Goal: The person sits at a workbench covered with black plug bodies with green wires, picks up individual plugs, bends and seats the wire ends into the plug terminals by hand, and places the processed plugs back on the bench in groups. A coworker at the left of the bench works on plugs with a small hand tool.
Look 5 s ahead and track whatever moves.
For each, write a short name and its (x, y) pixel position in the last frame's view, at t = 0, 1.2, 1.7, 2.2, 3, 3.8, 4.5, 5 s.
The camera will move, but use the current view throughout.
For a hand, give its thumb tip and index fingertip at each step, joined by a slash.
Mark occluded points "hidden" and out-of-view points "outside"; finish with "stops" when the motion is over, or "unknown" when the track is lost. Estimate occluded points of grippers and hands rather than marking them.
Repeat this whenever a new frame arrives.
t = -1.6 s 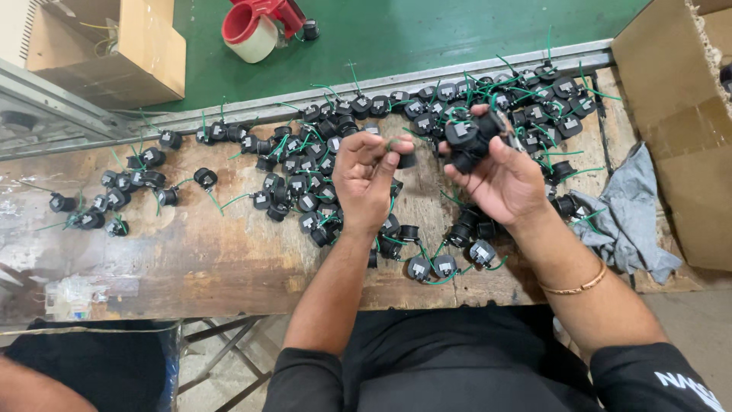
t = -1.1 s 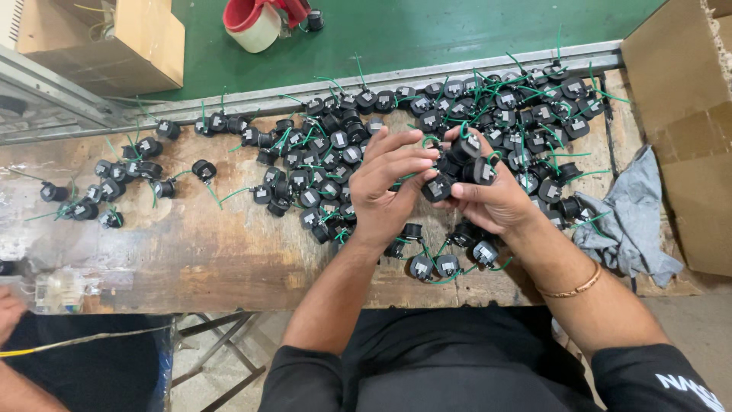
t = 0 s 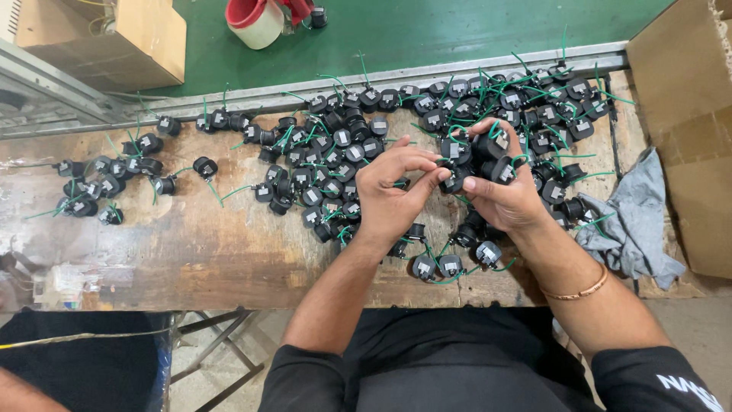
bunch of black plugs with green wires: (480, 157) (587, 110) hidden hidden hidden hidden hidden hidden
black plug with green wire: (453, 180) (545, 124) hidden hidden hidden hidden hidden hidden
black plug with green wire: hidden (462, 161) (462, 161) (462, 161) (446, 186) (451, 187) (513, 137) (490, 165)
left hand: (444, 170)/(433, 167) (439, 160)/(431, 147) (442, 167)/(440, 148) (444, 171)/(442, 152) (443, 179)/(450, 170) (457, 185)/(442, 178) (446, 199)/(438, 194) (439, 176)/(436, 172)
right hand: (467, 187)/(482, 127) (574, 143)/(609, 86) (672, 85)/(702, 66) (482, 144)/(485, 130) (462, 185)/(464, 147) (444, 195)/(444, 172) (494, 142)/(502, 106) (464, 191)/(459, 141)

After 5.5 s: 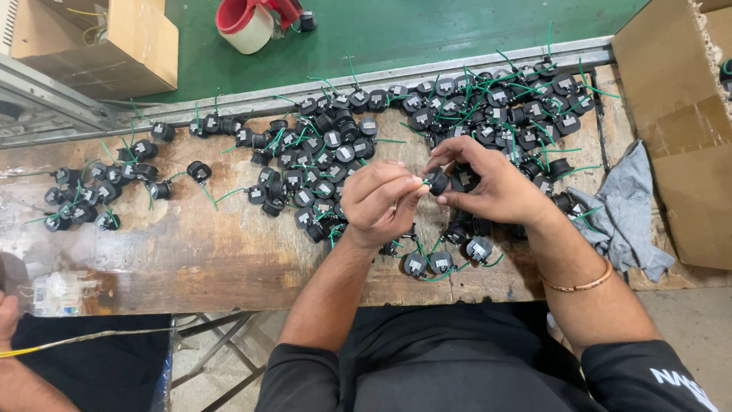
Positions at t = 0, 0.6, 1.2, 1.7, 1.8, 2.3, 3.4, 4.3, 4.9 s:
black plug with green wire: (437, 181) (444, 194) (433, 198) (440, 188) (440, 186) (463, 168) hidden hidden hidden
black plug with green wire: hidden hidden hidden hidden hidden hidden (427, 209) (479, 164) (519, 162)
black plug with green wire: hidden hidden hidden hidden hidden hidden hidden (456, 232) (423, 158)
left hand: (430, 184)/(416, 180) (428, 180)/(426, 171) (442, 186)/(431, 178) (442, 181)/(436, 166) (444, 180)/(436, 167) (441, 178)/(427, 160) (424, 179)/(427, 175) (449, 193)/(434, 180) (418, 170)/(421, 149)
right hand: (439, 203)/(433, 159) (443, 218)/(439, 188) (439, 209)/(429, 182) (440, 198)/(435, 173) (441, 198)/(436, 173) (452, 186)/(460, 158) (427, 231)/(414, 191) (453, 177)/(471, 153) (472, 155)/(495, 145)

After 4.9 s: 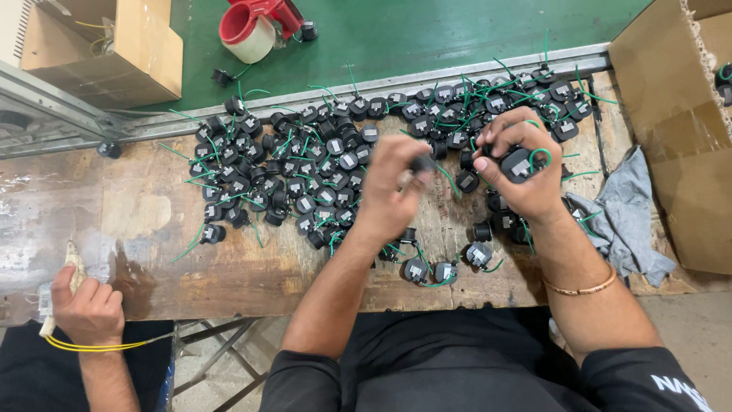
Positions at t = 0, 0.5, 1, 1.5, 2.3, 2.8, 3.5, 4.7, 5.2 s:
black plug with green wire: (518, 167) (458, 195) (464, 195) (459, 199) (530, 141) (467, 186) (485, 181) (523, 142) (468, 170)
black plug with green wire: (423, 164) (428, 179) (434, 196) (434, 191) (514, 124) (442, 175) (461, 168) (510, 124) (452, 153)
black plug with green wire: (444, 272) (444, 272) (444, 272) (444, 272) (430, 228) (421, 202) (436, 198) (477, 142) (436, 165)
black plug with green wire: (415, 271) (415, 271) (415, 271) (415, 271) (415, 271) (415, 271) (415, 271) (447, 224) (426, 187)
left hand: (419, 176)/(421, 155) (455, 194)/(418, 171) (428, 187)/(435, 173) (438, 183)/(421, 178) (434, 216)/(442, 210) (415, 171)/(411, 161) (435, 183)/(419, 179) (439, 228)/(438, 217) (417, 165)/(414, 153)
right hand: (472, 161)/(494, 151) (434, 198)/(428, 160) (433, 214)/(435, 178) (432, 204)/(437, 174) (503, 142)/(502, 106) (442, 204)/(425, 167) (452, 196)/(443, 162) (501, 148)/(494, 114) (445, 184)/(438, 140)

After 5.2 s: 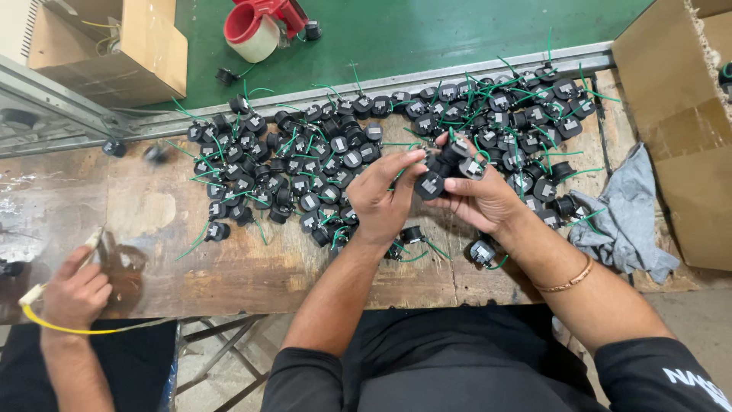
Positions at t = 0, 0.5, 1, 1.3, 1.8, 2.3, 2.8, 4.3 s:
black plug with green wire: (471, 168) (481, 175) (568, 124) (569, 125) (529, 136) (462, 175) (468, 173) hidden
black plug with green wire: (455, 151) (470, 150) (552, 107) (550, 107) (511, 114) (434, 154) (440, 150) hidden
black plug with green wire: (429, 185) (436, 186) (519, 136) (516, 135) (470, 142) hidden hidden hidden
black plug with green wire: (482, 253) (482, 253) (482, 253) (487, 259) (419, 173) (429, 179) (434, 178) hidden
left hand: (420, 163)/(418, 151) (434, 174)/(423, 168) (479, 260)/(471, 231) (469, 291)/(485, 274) (413, 168)/(415, 158) (419, 159)/(425, 149) (429, 167)/(423, 165) (453, 205)/(476, 188)
right hand: (448, 182)/(441, 139) (451, 190)/(459, 136) (541, 133)/(539, 89) (542, 127)/(541, 86) (510, 133)/(505, 92) (445, 183)/(425, 138) (445, 183)/(434, 128) (685, 86)/outside

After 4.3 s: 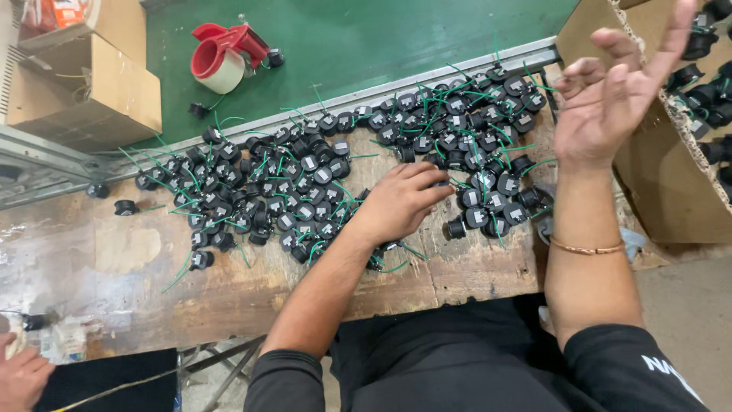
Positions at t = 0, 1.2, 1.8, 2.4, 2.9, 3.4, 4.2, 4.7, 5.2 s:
black plug with green wire: hidden (441, 160) (446, 161) (467, 137) (476, 133) (473, 139) hidden hidden hidden
black plug with green wire: hidden hidden (426, 171) (426, 171) (425, 142) (433, 148) (446, 159) (458, 159) hidden
left hand: (432, 208)/(451, 189) (439, 135)/(443, 115) (436, 143)/(443, 127) (439, 151)/(429, 140) (409, 138)/(421, 127) (435, 139)/(435, 118) (443, 139)/(429, 137) (409, 156)/(404, 141) (440, 149)/(455, 125)
right hand: (625, 73)/(677, 19) (437, 174)/(437, 136) (447, 176)/(445, 149) (459, 152)/(470, 121) (459, 142)/(462, 95) (445, 152)/(449, 114) (433, 165)/(450, 142) (436, 165)/(435, 147) (455, 154)/(448, 134)

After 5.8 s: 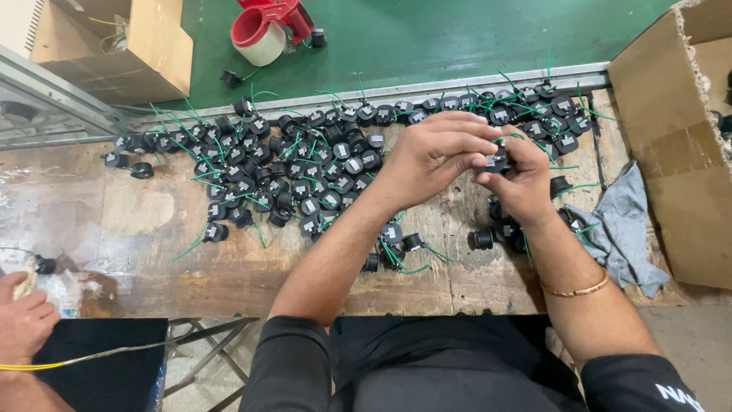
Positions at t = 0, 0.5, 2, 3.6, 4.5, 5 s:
black plug with green wire: (496, 161) (523, 165) (519, 169) hidden hidden hidden
black plug with green wire: hidden hidden hidden hidden (448, 148) (474, 175)
left hand: (483, 162)/(487, 147) (464, 143)/(449, 129) (477, 163)/(482, 148) (493, 188)/(500, 165) (456, 162)/(451, 145) (476, 147)/(476, 123)
right hand: (469, 179)/(480, 159) (481, 176)/(505, 157) (473, 169)/(491, 144) unknown

